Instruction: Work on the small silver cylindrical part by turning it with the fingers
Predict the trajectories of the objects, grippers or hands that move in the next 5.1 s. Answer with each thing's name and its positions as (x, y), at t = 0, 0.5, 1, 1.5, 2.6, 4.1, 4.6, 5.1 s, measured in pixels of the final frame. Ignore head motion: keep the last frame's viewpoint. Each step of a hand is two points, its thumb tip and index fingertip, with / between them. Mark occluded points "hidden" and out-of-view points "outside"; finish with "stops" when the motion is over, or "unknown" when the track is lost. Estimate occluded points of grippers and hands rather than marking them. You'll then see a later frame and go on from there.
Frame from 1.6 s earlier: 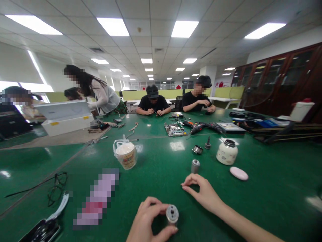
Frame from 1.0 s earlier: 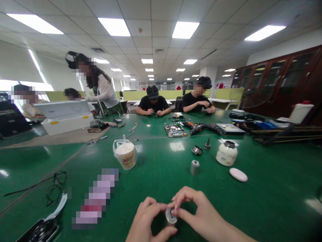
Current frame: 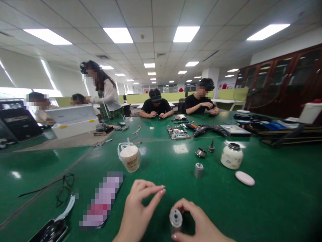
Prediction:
left hand: (163, 193)/(166, 190) (159, 196)/(160, 195) (176, 217)/(181, 216) (179, 231)/(179, 214) (180, 232)/(179, 216) (175, 216)/(180, 212) (152, 194)/(158, 192) (173, 211)/(177, 208)
right hand: (179, 240)/(174, 218) (178, 240)/(174, 218) (177, 238)/(174, 218) (179, 219)/(176, 217) (181, 216)/(181, 221) (174, 227)/(175, 214) (174, 228)/(175, 214) (175, 234)/(175, 215)

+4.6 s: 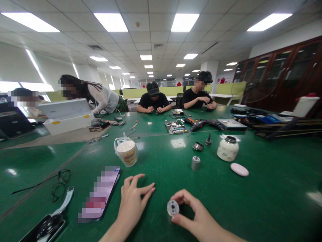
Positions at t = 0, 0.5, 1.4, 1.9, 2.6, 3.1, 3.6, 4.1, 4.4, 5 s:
left hand: (150, 187)/(155, 184) (170, 202)/(173, 199) (173, 216)/(173, 190) (177, 222)/(176, 202) (177, 221)/(175, 202) (178, 221)/(178, 205) (176, 224)/(176, 201) (171, 209)/(174, 205) (170, 200)/(174, 196) (152, 189)/(153, 185)
right hand: (171, 218)/(172, 205) (171, 223)/(171, 206) (188, 216)/(177, 192) (177, 199)/(178, 199) (186, 181)/(186, 183) (175, 205)/(176, 210) (181, 204)/(182, 201) (174, 221)/(171, 207) (174, 221)/(174, 210) (174, 223)/(175, 211)

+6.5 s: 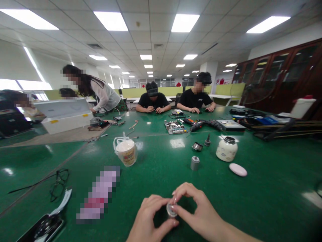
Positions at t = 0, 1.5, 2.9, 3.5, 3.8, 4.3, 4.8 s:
left hand: (177, 222)/(176, 204) (177, 224)/(175, 205) (172, 208)/(173, 205) (155, 186)/(157, 184) (152, 189)/(154, 184) (172, 208)/(175, 206) (173, 213)/(177, 198)
right hand: (173, 205)/(175, 204) (179, 187)/(181, 186) (173, 219)/(171, 207) (173, 223)/(172, 209) (172, 224)/(172, 208) (173, 223)/(171, 209) (177, 222)/(172, 206)

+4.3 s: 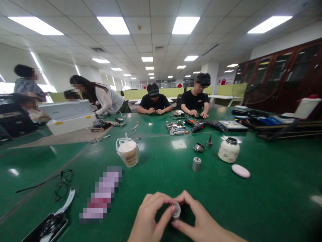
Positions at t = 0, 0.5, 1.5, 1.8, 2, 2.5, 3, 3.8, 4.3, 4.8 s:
left hand: (174, 208)/(177, 207) (175, 213)/(179, 198) (179, 222)/(178, 208) (179, 223)/(178, 208) (179, 222)/(179, 207) (171, 215)/(172, 202) (165, 193)/(167, 191) (171, 204)/(173, 201) (174, 207)/(178, 201) (178, 220)/(176, 204)
right hand: (175, 223)/(173, 209) (179, 223)/(174, 206) (186, 186)/(187, 189) (180, 194)/(186, 201) (175, 206)/(182, 217) (180, 221)/(175, 199) (174, 224)/(174, 209) (175, 224)/(174, 211) (174, 223)/(175, 213) (182, 223)/(170, 204)

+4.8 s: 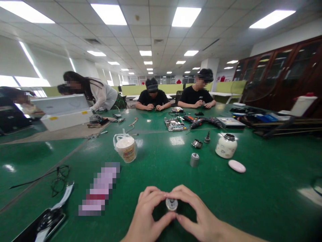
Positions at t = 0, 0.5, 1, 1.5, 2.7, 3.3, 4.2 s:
left hand: (176, 213)/(174, 198) (177, 214)/(175, 200) (176, 214)/(173, 200) (177, 214)/(174, 200) (170, 200)/(172, 198) (154, 185)/(155, 184) (172, 201)/(175, 199)
right hand: (179, 216)/(168, 198) (172, 200)/(172, 199) (183, 178)/(184, 175) (175, 193)/(176, 194) (173, 216)/(169, 200) (172, 218)/(171, 202) (173, 217)/(172, 205)

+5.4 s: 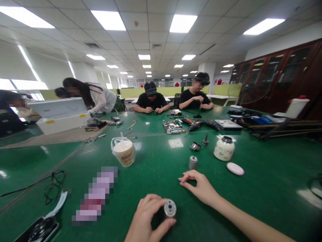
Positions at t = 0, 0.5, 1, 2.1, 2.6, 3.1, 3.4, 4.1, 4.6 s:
left hand: (173, 220)/(172, 204) (172, 221)/(173, 204) (172, 220)/(173, 206) (152, 184)/(155, 182) (156, 191)/(158, 190) (170, 205)/(174, 206) (171, 214)/(172, 190) (175, 221)/(176, 206) (176, 222)/(175, 206)
right hand: (180, 182)/(183, 183) (171, 201)/(175, 205) (174, 205)/(176, 198) (171, 223)/(170, 209) (170, 222)/(170, 209) (170, 222)/(169, 209) (177, 219)/(171, 201) (171, 207)/(171, 199) (176, 184)/(180, 184)

